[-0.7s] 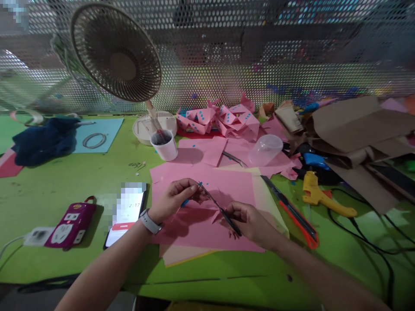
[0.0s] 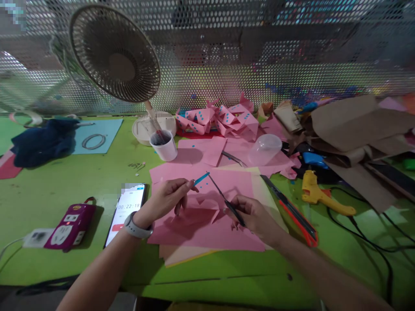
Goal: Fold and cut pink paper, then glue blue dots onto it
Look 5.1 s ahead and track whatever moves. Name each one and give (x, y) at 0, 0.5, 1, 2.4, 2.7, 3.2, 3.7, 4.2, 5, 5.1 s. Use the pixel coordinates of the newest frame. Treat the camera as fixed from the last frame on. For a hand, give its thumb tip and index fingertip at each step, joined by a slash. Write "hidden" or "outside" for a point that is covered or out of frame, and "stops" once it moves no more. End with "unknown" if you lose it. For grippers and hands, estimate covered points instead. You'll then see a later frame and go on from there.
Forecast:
black-handled scissors: (226, 201) (221, 207) (220, 209) (221, 210) (221, 210) (220, 211) (220, 211) (221, 209) (230, 195) (233, 195)
thin blue paper strip: (194, 184) (186, 200) (183, 202) (181, 203) (181, 203) (181, 205) (181, 204) (180, 204) (204, 201) (206, 204)
left hand: (196, 184)/(197, 193) (201, 190)/(200, 186) (202, 189)/(201, 190) (200, 189)/(200, 193) (201, 188)/(199, 194) (200, 190)/(199, 197) (200, 191)/(199, 197) (200, 191)/(198, 197) (210, 204)/(208, 208) (211, 205)/(210, 209)
right hand: (222, 214)/(230, 213) (217, 218)/(224, 217) (215, 223)/(225, 220) (216, 223)/(225, 221) (217, 221)/(225, 220) (214, 221)/(223, 220) (214, 221)/(223, 221) (215, 218)/(223, 219) (225, 215)/(234, 194) (226, 214)/(234, 186)

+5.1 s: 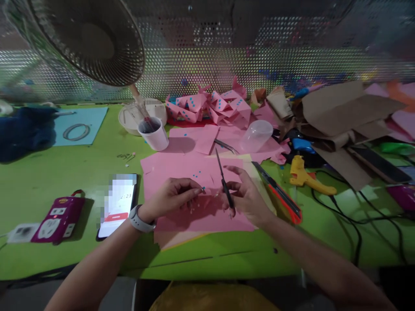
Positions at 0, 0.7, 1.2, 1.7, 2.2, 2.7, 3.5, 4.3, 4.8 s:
black-handled scissors: (224, 181) (222, 187) (220, 188) (223, 185) (216, 195) (215, 202) stops
thin blue paper strip: (197, 190) (189, 199) (189, 200) (189, 199) (177, 197) (175, 196) (176, 195) (177, 195) (173, 196)
left hand: (202, 191)/(202, 195) (208, 206)/(208, 209) (207, 207)/(207, 211) (207, 204)/(208, 209) (192, 185)/(195, 188) (191, 183)/(195, 184) (191, 183)/(194, 186) (194, 183)/(195, 180) (194, 182)/(194, 185)
right hand: (217, 198)/(225, 172) (214, 207)/(217, 176) (214, 205)/(213, 181) (215, 203)/(215, 178) (211, 208)/(209, 205) (207, 223)/(207, 210) (207, 229)/(204, 212) (207, 221)/(209, 212) (207, 221)/(205, 210)

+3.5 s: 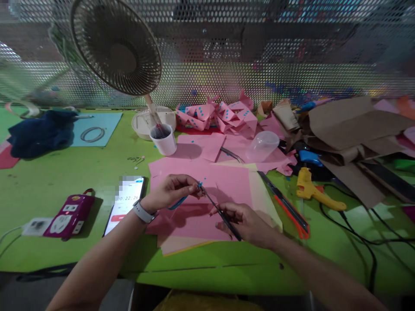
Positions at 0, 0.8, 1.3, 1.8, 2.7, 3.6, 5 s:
right hand: (213, 235)/(209, 219) (212, 227)/(214, 219) (212, 228)/(210, 217) (210, 226)/(212, 219) (211, 219)/(210, 215) (213, 223)/(211, 218) (212, 228)/(212, 221)

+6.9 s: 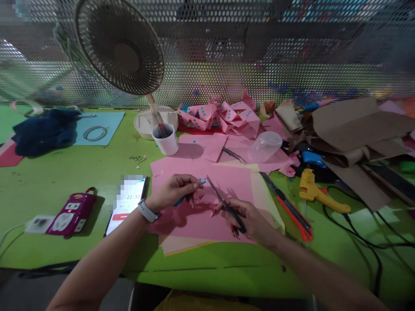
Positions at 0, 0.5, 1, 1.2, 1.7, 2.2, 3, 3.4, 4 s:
black-handled scissors: (224, 203) (223, 208) (221, 210) (222, 211) (221, 211) (221, 212) (222, 212) (222, 211) (222, 205)
right hand: (218, 214)/(215, 212) (216, 222)/(214, 217) (213, 229)/(215, 221) (213, 229)/(213, 221) (213, 230)/(213, 222) (213, 231)/(214, 222) (213, 233)/(213, 222) (213, 230)/(214, 221) (214, 221)/(218, 217)

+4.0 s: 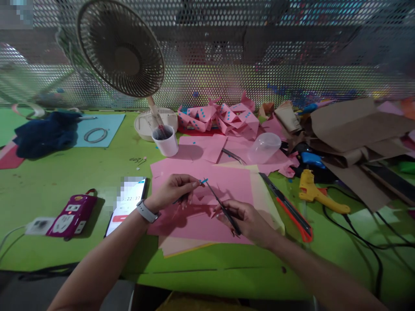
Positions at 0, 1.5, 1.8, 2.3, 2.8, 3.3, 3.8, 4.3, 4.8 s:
right hand: (213, 222)/(218, 218) (216, 228)/(215, 221) stops

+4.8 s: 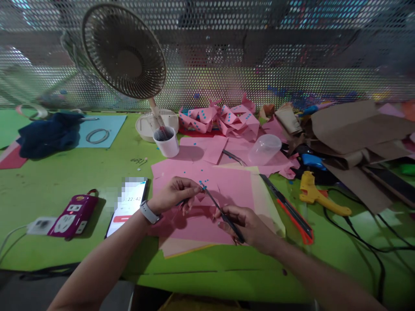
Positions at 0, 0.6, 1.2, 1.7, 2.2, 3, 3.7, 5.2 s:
black-handled scissors: (222, 213) (224, 210) (288, 192) (266, 183) (266, 189) (254, 189) (254, 189) hidden
thin blue paper strip: (185, 200) (185, 199) (166, 177) (212, 159) (259, 158) (245, 159) (245, 159) hidden
folded pink paper piece: (198, 213) (198, 213) (198, 213) (198, 213) (198, 213) (198, 213) (208, 213) (212, 219)
left hand: (202, 190)/(203, 195) (204, 190)/(203, 196) (178, 167)/(181, 168) (228, 140)/(223, 144) (261, 139)/(256, 143) (200, 209)/(200, 196) (199, 213)/(200, 203) (205, 233)/(210, 208)
right hand: (214, 230)/(216, 224) (216, 222)/(216, 218) (290, 206)/(264, 188) (265, 190)/(263, 187) (267, 199)/(270, 194) (332, 209)/(327, 188) unknown

